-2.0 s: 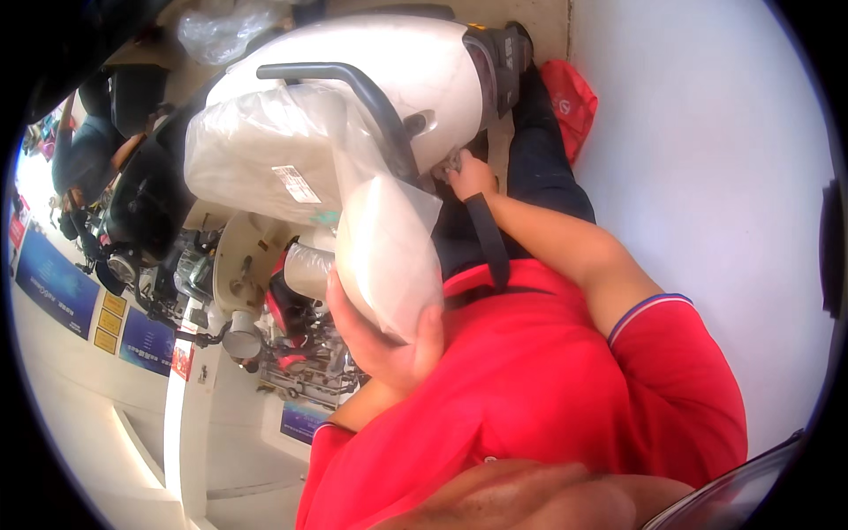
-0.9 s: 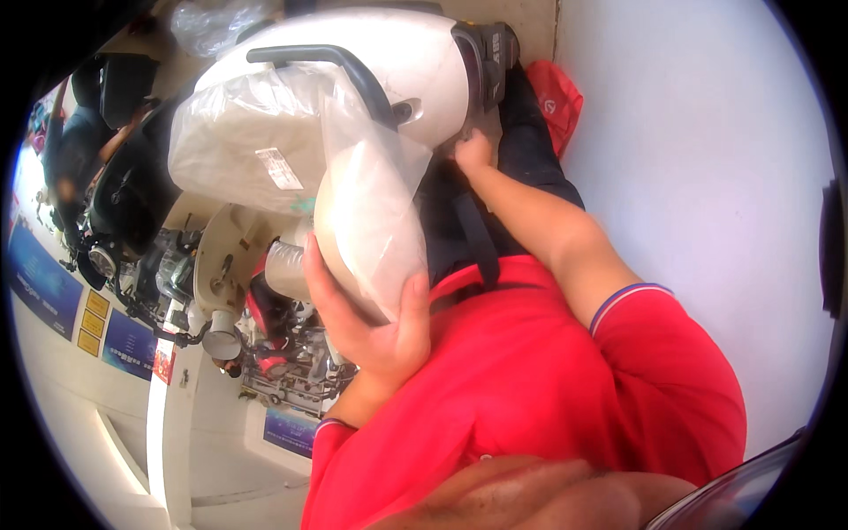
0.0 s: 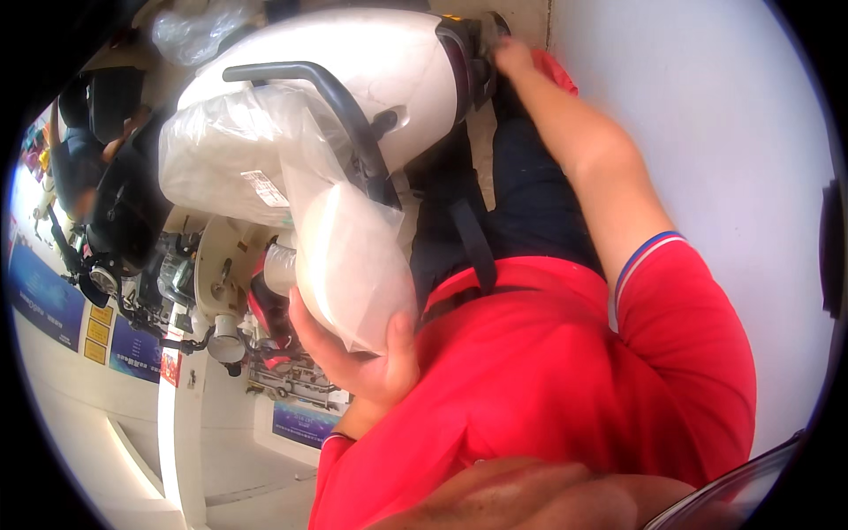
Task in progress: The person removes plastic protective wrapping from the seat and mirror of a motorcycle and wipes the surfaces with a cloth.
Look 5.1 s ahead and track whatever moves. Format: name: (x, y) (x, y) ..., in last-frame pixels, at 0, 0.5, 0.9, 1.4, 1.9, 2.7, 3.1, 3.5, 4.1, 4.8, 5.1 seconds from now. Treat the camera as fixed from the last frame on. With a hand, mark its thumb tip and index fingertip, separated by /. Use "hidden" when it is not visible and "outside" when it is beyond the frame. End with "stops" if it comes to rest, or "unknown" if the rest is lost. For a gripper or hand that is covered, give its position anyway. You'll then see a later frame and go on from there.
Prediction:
grey-brown wiping cloth: (490, 40) (490, 58) (472, 114) (515, 96) (562, 46) (533, 88) (343, 228) (279, 184) (299, 178) (313, 208) (308, 212)
left hand: (400, 316)/(288, 290) (401, 311)/(290, 282) (403, 298)/(293, 266) (396, 273)/(297, 245) (398, 231)/(319, 208) (395, 222)/(402, 211) (416, 224)/(421, 214) (415, 223)/(422, 212) (403, 262)/(410, 249) (428, 267)/(418, 265) (426, 250)/(418, 246)
right hand: (490, 50)/(494, 45) (488, 69)/(495, 64) (473, 122)/(474, 110) (526, 95)/(523, 91) (571, 42)/(575, 30) (538, 81)/(539, 63) (356, 256)/(316, 212) (291, 194)/(274, 167) (304, 189)/(282, 161) (286, 211)/(283, 198) (288, 215)/(290, 204)

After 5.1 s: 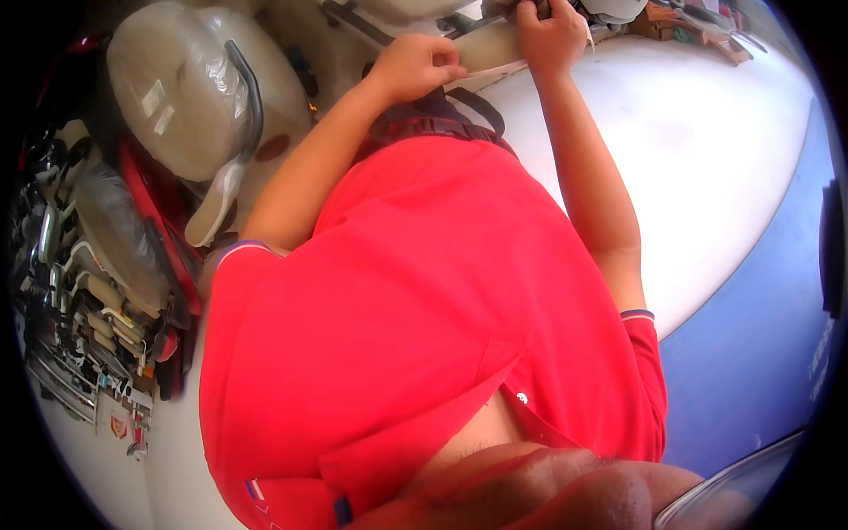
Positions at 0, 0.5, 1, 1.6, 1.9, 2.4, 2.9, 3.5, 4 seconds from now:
grey-brown wiping cloth: (527, 7) (564, 16) (501, 44) (539, 30) (447, 33) (472, 19) (471, 19) (460, 17) (428, 17)
left hand: (460, 73)/(447, 69) (413, 66)/(402, 74) (358, 78)/(354, 89) (335, 110)/(333, 120) (331, 122)/(332, 131) (330, 134)/(331, 145) (394, 61)/(391, 64) (440, 65)/(430, 61) (415, 5)/(427, 1)
right hand: outside/(540, 3) (576, 23)/(585, 12) (509, 64)/(511, 56) (523, 35)/(531, 30) (459, 39)/(465, 28) (478, 10)/outside (477, 9)/outside (469, 17)/(477, 0) (443, 35)/(442, 6)

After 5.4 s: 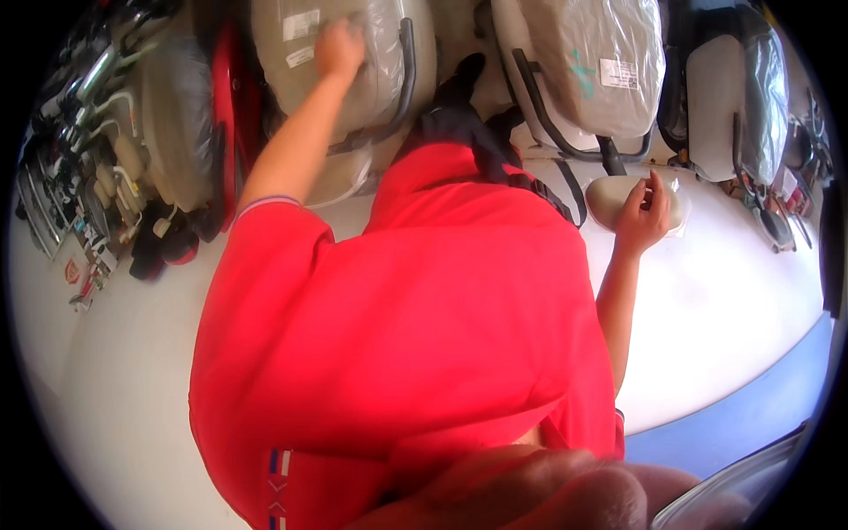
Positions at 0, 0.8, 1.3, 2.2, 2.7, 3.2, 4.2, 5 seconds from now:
grey-brown wiping cloth: (355, 24) (362, 31) (328, 28) (355, 31) (342, 37) (344, 24) (354, 40) (368, 58)
left hand: (358, 26)/(346, 24) (354, 23)/(341, 25) (341, 31)/(327, 29) (340, 14)/(331, 19) (339, 36)/(323, 38) (332, 11)/(319, 17) (350, 27)/(337, 28) (360, 43)/(354, 44)
right hand: (642, 182)/(651, 169) (639, 182)/(639, 175) (641, 184)/(641, 178) (638, 182)/(638, 180) (637, 182)/(638, 180) (635, 185)/(635, 182) (636, 186)/(635, 183) (630, 175)/(630, 174)

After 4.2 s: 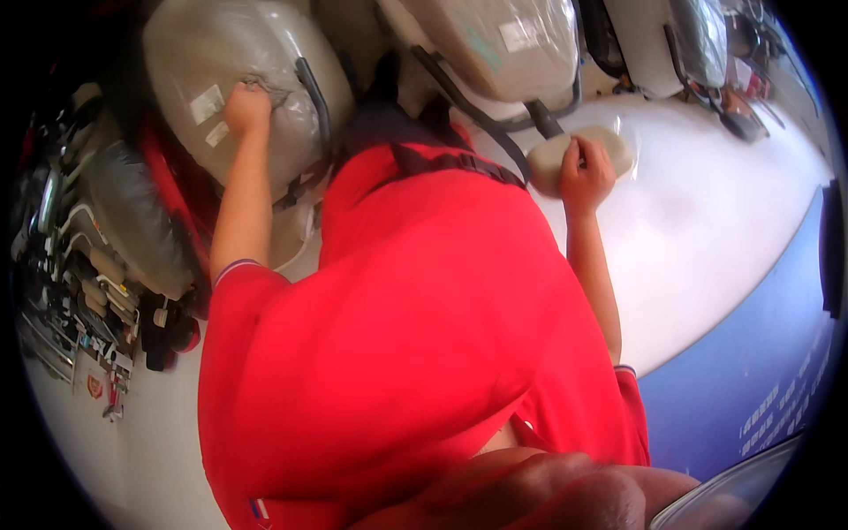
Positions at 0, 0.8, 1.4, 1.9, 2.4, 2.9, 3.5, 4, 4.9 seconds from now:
grey-brown wiping cloth: (264, 91) (282, 104) (269, 79) (246, 107) (261, 76) (267, 108) (264, 78) (260, 88) (260, 78)
left hand: (254, 81)/(244, 86) (270, 92)/(265, 94) (262, 72)/(257, 76) (237, 96)/(232, 100) (243, 65)/(240, 67) (267, 102)/(260, 110) (247, 72)/(258, 80) (250, 73)/(249, 80) (246, 57)/(241, 62)

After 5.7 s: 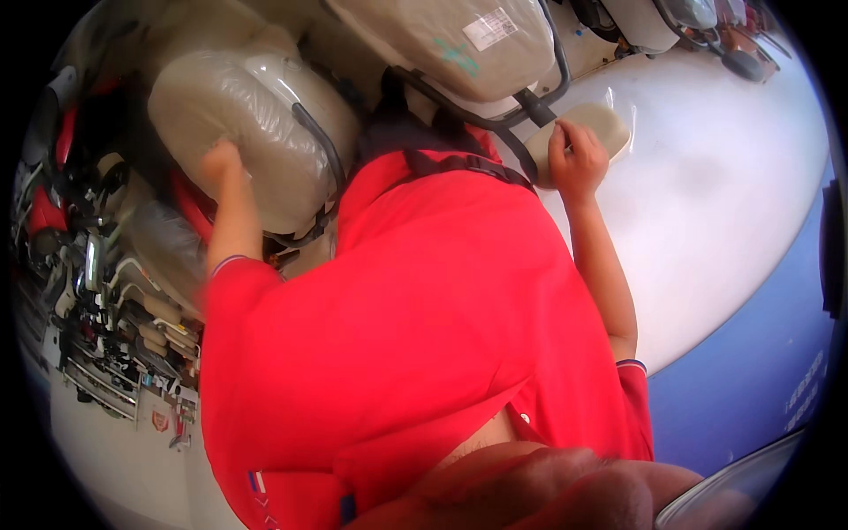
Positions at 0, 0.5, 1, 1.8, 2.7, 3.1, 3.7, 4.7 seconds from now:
grey-brown wiping cloth: (228, 142) (435, 35) (504, 33) (481, 21) (373, 58) (232, 174) (236, 165) (576, 123)
left hand: (227, 131)/(223, 145) (436, 36)/(424, 35) (506, 23)/(488, 11) (452, 40)/(438, 23) (361, 64)/(362, 47) (242, 175)/(223, 176) (246, 159)/(236, 157) (578, 140)/(585, 128)
right hand: (561, 128)/(561, 125) (558, 127)/(558, 124) (559, 124)/(559, 123) (529, 147)/(530, 145) (547, 128)/(544, 124) (553, 130)/(548, 123) (546, 136)/(547, 133) (611, 93)/(606, 91)

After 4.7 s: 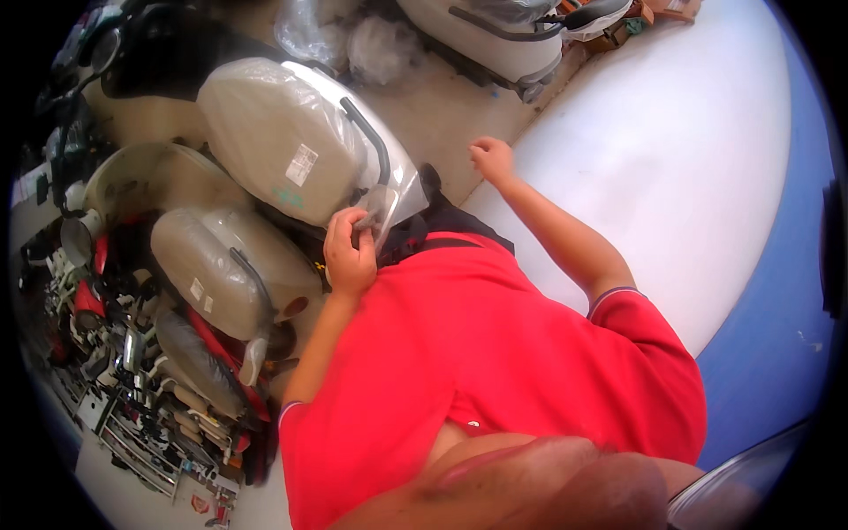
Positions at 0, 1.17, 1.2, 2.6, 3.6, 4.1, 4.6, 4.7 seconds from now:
grey-brown wiping cloth: (372, 212) (284, 247) (290, 220) outside outside outside outside outside
left hand: (366, 228)/(364, 215) (296, 223)/(278, 230) (303, 202)/(283, 207) (518, 8)/outside (495, 19)/outside outside outside outside
right hand: (472, 150)/(470, 149) (589, 5)/(585, 1) (590, 7)/(586, 3) (594, 18)/(592, 12) (572, 7)/(576, 9) outside/(567, 3) outside outside

